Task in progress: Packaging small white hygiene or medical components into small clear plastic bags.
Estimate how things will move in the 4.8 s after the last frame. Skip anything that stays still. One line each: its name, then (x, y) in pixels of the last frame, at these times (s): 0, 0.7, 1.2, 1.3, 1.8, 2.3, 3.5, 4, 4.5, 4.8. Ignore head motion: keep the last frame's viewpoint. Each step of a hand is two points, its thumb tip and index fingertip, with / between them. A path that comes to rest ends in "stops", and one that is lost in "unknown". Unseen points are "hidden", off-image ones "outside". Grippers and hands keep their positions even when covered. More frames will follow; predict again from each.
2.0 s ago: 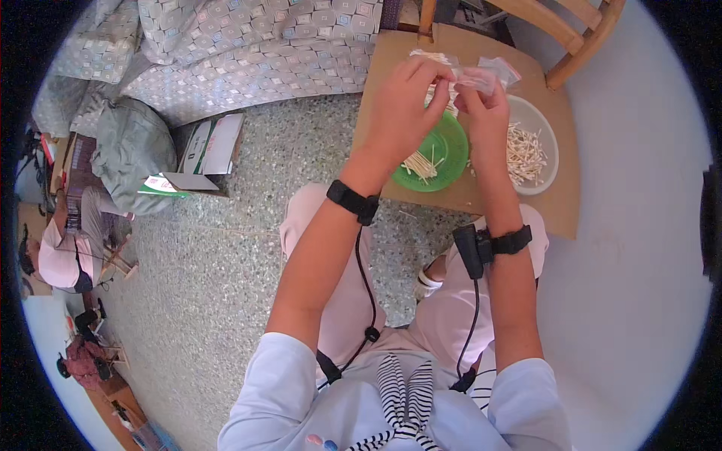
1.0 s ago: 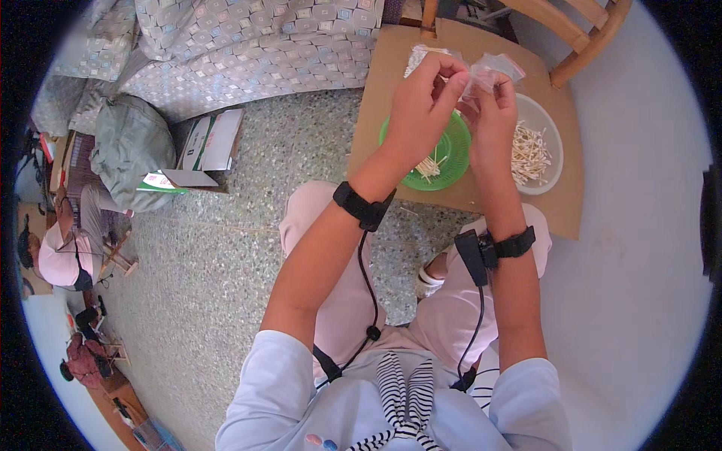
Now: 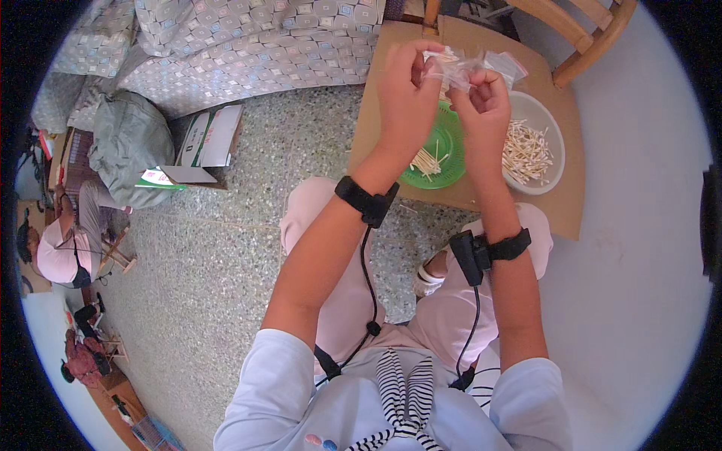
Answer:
small clear zip bag: (455, 71) (476, 89) (485, 98) (477, 91) (472, 87) (444, 76) (447, 89) (438, 90) (426, 98) (440, 88)
left hand: (437, 69)/(443, 58) (466, 93)/(468, 78) (474, 104)/(464, 84) (466, 99)/(455, 82) (459, 84)/(457, 64) (433, 69)/(428, 47) (429, 88)/(440, 40) (422, 86)/(432, 34) (411, 95)/(422, 45) (437, 109)/(432, 58)
right hand: (451, 88)/(467, 85) (482, 81)/(493, 84) (491, 82)/(501, 84) (487, 83)/(505, 84) (473, 84)/(492, 77) (443, 99)/(457, 88) (461, 93)/(467, 92) (440, 100)/(448, 90) (432, 110)/(434, 96) (450, 92)/(454, 83)

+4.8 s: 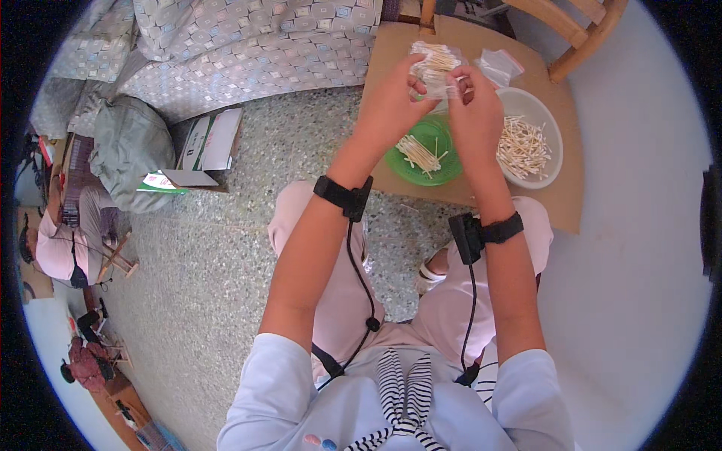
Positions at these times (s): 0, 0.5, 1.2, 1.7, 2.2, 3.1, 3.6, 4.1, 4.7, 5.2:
small clear zip bag: (437, 86) (433, 96) (444, 74) (442, 94) (447, 138) (441, 140) (443, 136) (447, 142) stops
left hand: (434, 107)/(428, 56) (425, 100)/(432, 56) (441, 82)/(427, 59) (441, 101)/(438, 80) (450, 115)/(437, 110) (442, 127)/(439, 119) (429, 149)/(449, 128) (456, 131)/(449, 107) (453, 146)/(440, 134) (452, 132)/(439, 126)
right hand: (446, 90)/(450, 80) (443, 95)/(444, 76) (451, 85)/(464, 70) (450, 102)/(457, 90) (485, 118)/(485, 103) (506, 115)/(510, 107) (499, 110)/(503, 103) (494, 104)/(497, 96) (488, 99)/(489, 93) (487, 97)/(489, 92)

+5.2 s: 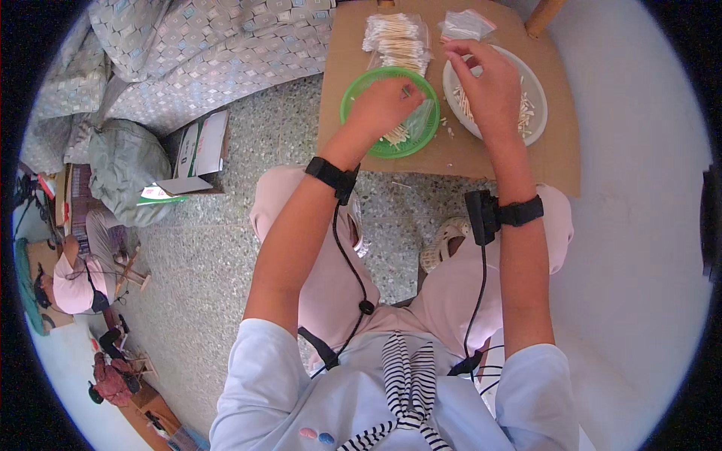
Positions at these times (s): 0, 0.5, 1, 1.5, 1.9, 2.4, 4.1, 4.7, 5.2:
small clear zip bag: (419, 116) (409, 118) (423, 99) (425, 97) (421, 112) stops
wooden cotton swab: (446, 42) (445, 41) (444, 42) (445, 41) (445, 41) (446, 41) (438, 62) (428, 53) (429, 50)
left hand: (424, 101)/(411, 97) (406, 133)/(410, 116) (418, 106)/(414, 93) (424, 94)/(418, 90) (432, 114)/(418, 95) (424, 113)/(408, 92) (436, 80)/(432, 67) (414, 63)/(408, 51) (414, 61)/(408, 47)
right hand: (448, 57)/(451, 52) (450, 58)/(451, 51) (448, 58)/(449, 52) (453, 56)/(452, 49) (452, 57)/(452, 52) (451, 57)/(451, 51) (444, 49)/(440, 38) (440, 58)/(435, 54) (442, 57)/(442, 50)

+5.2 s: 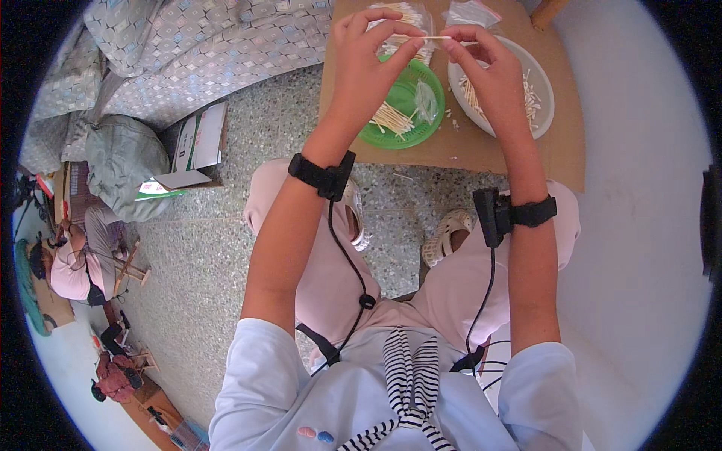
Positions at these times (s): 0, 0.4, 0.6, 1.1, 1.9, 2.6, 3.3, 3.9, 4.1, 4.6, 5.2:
small clear zip bag: (425, 101) (425, 101) (425, 101) (426, 99) (424, 90) (442, 48) (435, 31) (432, 29) (423, 31) (430, 26) (457, 31)
wooden cotton swab: (433, 38) (451, 77) (444, 91) (435, 94) (420, 100) (439, 57) (439, 41) (436, 39) (425, 50) (422, 33) (444, 61)
left hand: (418, 49)/(411, 35) (420, 113)/(414, 73) (423, 123)/(413, 80) (431, 122)/(417, 85) (431, 96)/(418, 83) (428, 58)/(433, 69) (400, 30)/(412, 38) (408, 40)/(409, 35) (398, 38)/(400, 28) (403, 41)/(396, 23) (435, 55)/(434, 39)
right hand: (447, 46)/(447, 38) (470, 72)/(472, 67) (455, 86)/(457, 81) (442, 90)/(445, 83) (438, 97)/(438, 89) (459, 54)/(461, 45) (469, 50)/(468, 40) (468, 49)/(464, 37) (455, 55)/(457, 45) (458, 54)/(468, 34) (461, 47)/(492, 7)

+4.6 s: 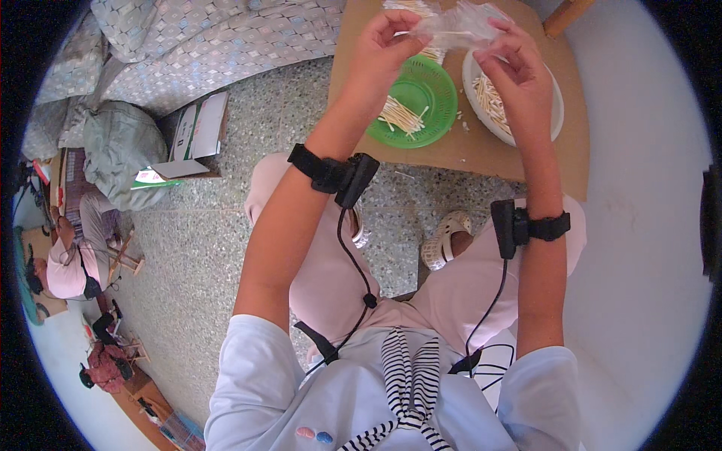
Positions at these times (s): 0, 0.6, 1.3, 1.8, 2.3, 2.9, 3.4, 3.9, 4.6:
small clear zip bag: (456, 27) (482, 35) (461, 31) (454, 30) (444, 35) (439, 80) (450, 105) (458, 101) (456, 95)
wooden cotton swab: (442, 33) (462, 63) (474, 55) (467, 58) (458, 66) (440, 93) (438, 118) stops
left hand: (422, 39)/(415, 20) (454, 56)/(453, 40) (434, 33)/(433, 33) (420, 29)/(419, 24) (416, 26)/(419, 24) (428, 55)/(431, 53) (445, 83)/(442, 77) (459, 92)/(441, 84) (446, 86)/(439, 80)
right hand: (477, 57)/(488, 39) (481, 51)/(513, 14) (469, 55)/(463, 52) (459, 54)/(463, 52) (447, 62)/(457, 59) (474, 68)/(479, 49) (466, 98)/(462, 89) (466, 88)/(470, 83) (496, 91)/(492, 79)

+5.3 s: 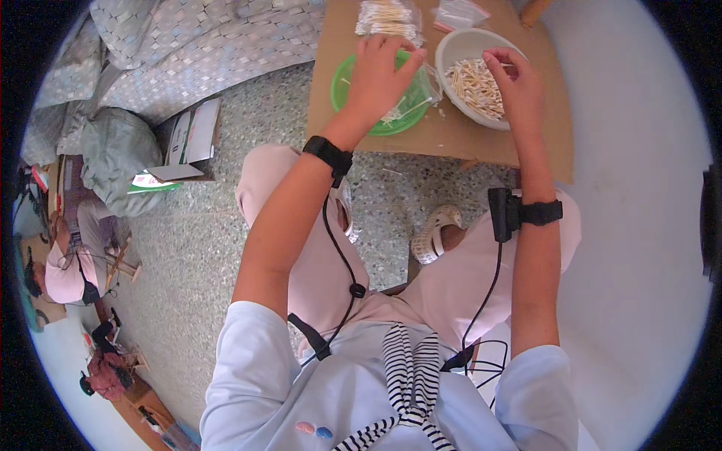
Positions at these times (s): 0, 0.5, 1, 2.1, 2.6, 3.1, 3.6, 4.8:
small clear zip bag: (420, 91) (420, 91) (420, 91) (432, 93) (425, 89) (430, 87) (430, 53) (431, 31)
wooden cotton swab: (411, 108) (411, 108) (411, 108) hidden hidden hidden (420, 67) (422, 47)
wooden cotton swab: (503, 64) (448, 61) (442, 44) (436, 89) (429, 86) (427, 88) (427, 45) (421, 44)
left hand: (423, 62)/(410, 54) (439, 75)/(432, 65) (415, 46)/(409, 36) (431, 112)/(424, 74) (430, 98)/(427, 72) (438, 98)/(439, 58) (413, 47)/(422, 51) (398, 31)/(414, 41)
right hand: (484, 59)/(489, 59) (457, 56)/(452, 48) (459, 60)/(460, 54) (453, 82)/(453, 76) (445, 92)/(439, 82) (447, 95)/(450, 86) (457, 73)/(459, 64) (470, 55)/(470, 47)

